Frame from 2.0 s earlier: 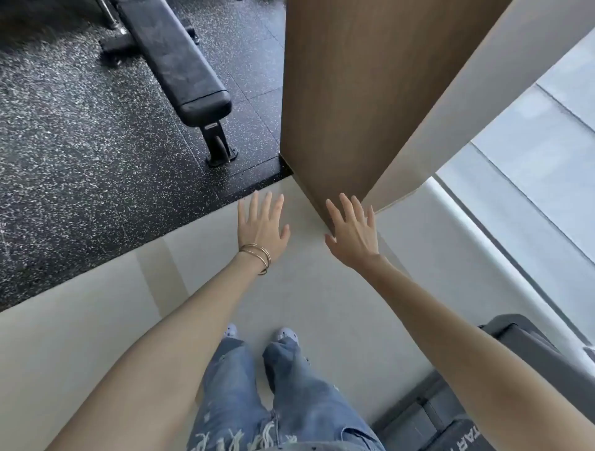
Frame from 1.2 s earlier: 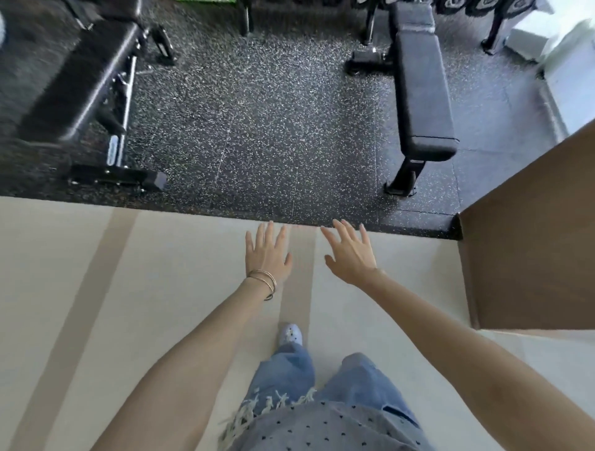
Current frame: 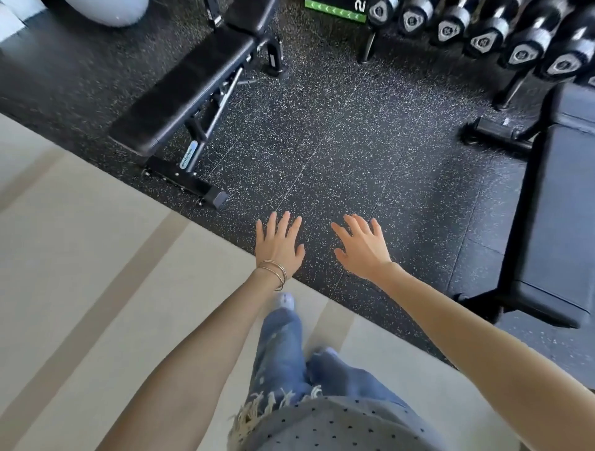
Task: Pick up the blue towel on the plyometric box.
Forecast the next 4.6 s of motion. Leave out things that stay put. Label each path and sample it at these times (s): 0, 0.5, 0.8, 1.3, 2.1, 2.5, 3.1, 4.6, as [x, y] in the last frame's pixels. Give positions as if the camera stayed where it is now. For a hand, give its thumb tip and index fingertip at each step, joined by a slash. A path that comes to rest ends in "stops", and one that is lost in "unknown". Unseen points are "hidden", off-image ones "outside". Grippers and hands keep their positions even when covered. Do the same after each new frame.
left hand: [300, 242]/[297, 214] [270, 135]/[269, 113] [271, 104]/[269, 83] [293, 30]/[292, 14] outside outside outside outside
right hand: [335, 248]/[334, 220] [299, 135]/[302, 111] [298, 101]/[302, 78] [318, 24]/[321, 7] outside outside outside outside

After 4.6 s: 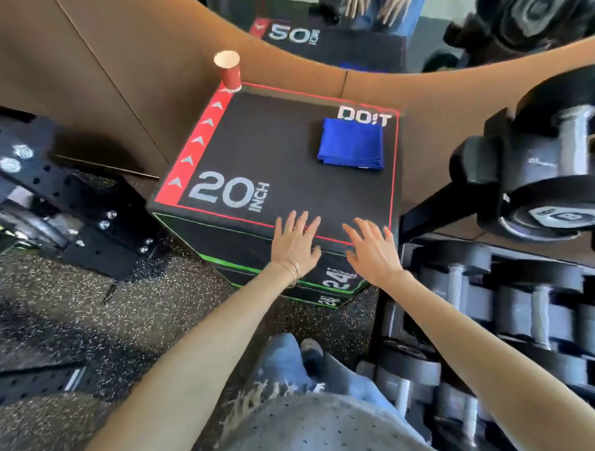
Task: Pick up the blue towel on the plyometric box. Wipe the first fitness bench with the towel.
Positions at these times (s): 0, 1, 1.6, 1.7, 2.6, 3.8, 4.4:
blue towel: [351, 144] [351, 147] [353, 160] [353, 161] [255, 277] outside outside
left hand: [316, 245]/[315, 215] [301, 169]/[299, 147] [305, 182]/[299, 161] [302, 184]/[296, 164] [241, 357]/[211, 346] outside outside
right hand: [348, 249]/[347, 222] [324, 147]/[333, 131] [333, 167]/[333, 149] [332, 163]/[334, 150] [248, 300]/[238, 291] outside outside

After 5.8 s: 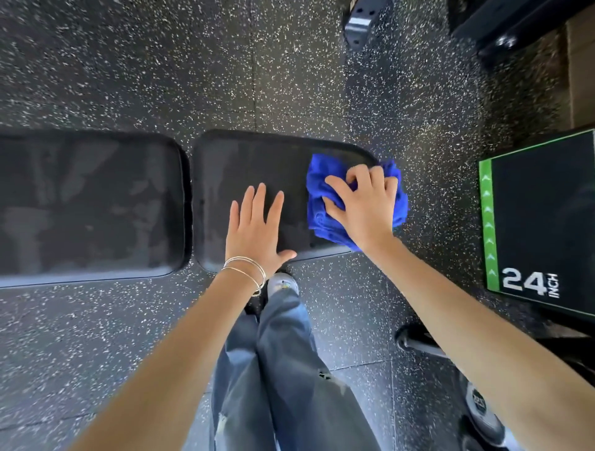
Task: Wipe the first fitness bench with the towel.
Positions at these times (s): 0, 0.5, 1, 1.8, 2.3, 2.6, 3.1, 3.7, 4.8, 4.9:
blue towel: [356, 201] [342, 167] [278, 181] [227, 251] [228, 151] [219, 213] [282, 248] [298, 248] [234, 156] [235, 153]
left hand: [294, 248]/[277, 187] [264, 233]/[236, 179] [205, 233]/[178, 174] [169, 236]/[152, 172] [170, 236]/[153, 172] [168, 237]/[151, 173] [188, 256]/[179, 201] [171, 264]/[156, 203] [163, 244]/[160, 191] [163, 241]/[161, 184]
right hand: [332, 197]/[336, 183] [311, 158]/[309, 140] [252, 191]/[249, 172] [206, 259]/[203, 242] [196, 129]/[211, 121] [196, 217]/[196, 203] [269, 271]/[250, 252] [267, 267]/[265, 240] [185, 140]/[194, 122] [191, 142]/[199, 121]

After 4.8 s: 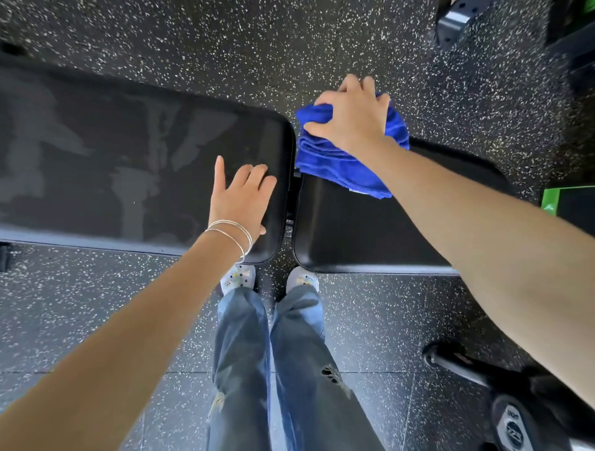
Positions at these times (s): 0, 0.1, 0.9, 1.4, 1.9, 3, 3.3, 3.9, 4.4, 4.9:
blue towel: [351, 149] [354, 147] [484, 209] [449, 250] [461, 232] [358, 164] [457, 227] [388, 244] [276, 221] [248, 227]
left hand: [260, 230]/[267, 174] [261, 227]/[270, 166] [264, 227]/[279, 168] [263, 228]/[277, 168] [259, 227]/[274, 170] [262, 228]/[277, 167] [269, 224]/[280, 170] [268, 243]/[275, 190] [169, 237]/[172, 172] [140, 220]/[152, 141]
right hand: [307, 124]/[315, 104] [313, 126]/[322, 105] [459, 185]/[475, 171] [429, 236]/[442, 230] [436, 217]/[447, 209] [326, 154]/[332, 142] [426, 218]/[433, 204] [355, 242]/[361, 231] [245, 209]/[254, 200] [225, 229]/[227, 209]

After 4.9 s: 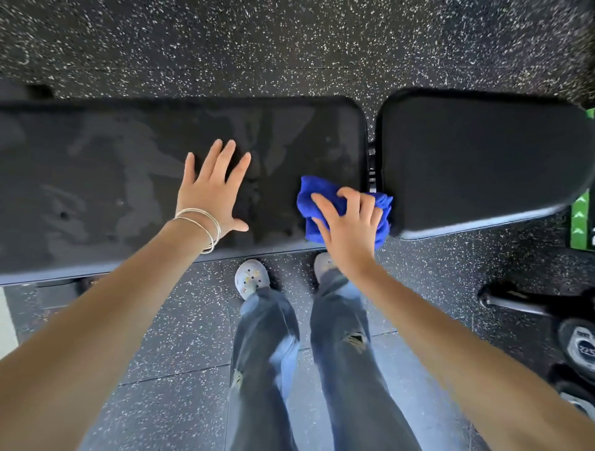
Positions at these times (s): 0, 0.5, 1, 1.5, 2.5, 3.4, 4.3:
blue towel: [343, 212] [345, 134] [340, 151] [328, 184] [261, 221] [260, 218] [283, 260]
left hand: [244, 226]/[244, 150] [249, 222]/[244, 147] [247, 223]/[243, 148] [248, 223]/[242, 147] [177, 213]/[180, 134] [172, 215]/[183, 148] [183, 242]/[192, 172]
right hand: [321, 218]/[319, 200] [319, 135]/[323, 112] [318, 157]/[312, 134] [302, 191]/[307, 169] [240, 229]/[243, 207] [241, 237]/[237, 210] [282, 259]/[284, 238]

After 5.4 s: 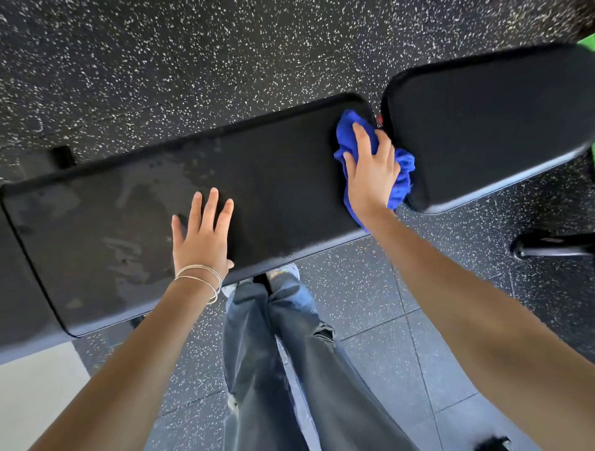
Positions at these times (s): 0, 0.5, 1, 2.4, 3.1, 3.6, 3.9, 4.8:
blue towel: [373, 169] [361, 152] [290, 224] [193, 256] [252, 215] [179, 208] [272, 155] [273, 160]
left hand: [231, 263]/[224, 198] [232, 262]/[225, 198] [229, 262]/[223, 199] [80, 282]/[52, 212] [77, 294]/[50, 212] [86, 294]/[46, 212] [78, 282]/[48, 213] [83, 286]/[47, 214]
right hand: [351, 153]/[361, 127] [340, 164]/[337, 139] [270, 237]/[268, 213] [171, 263]/[186, 236] [233, 197]/[263, 181] [176, 217]/[163, 185] [257, 134]/[284, 114] [260, 147]/[281, 122]

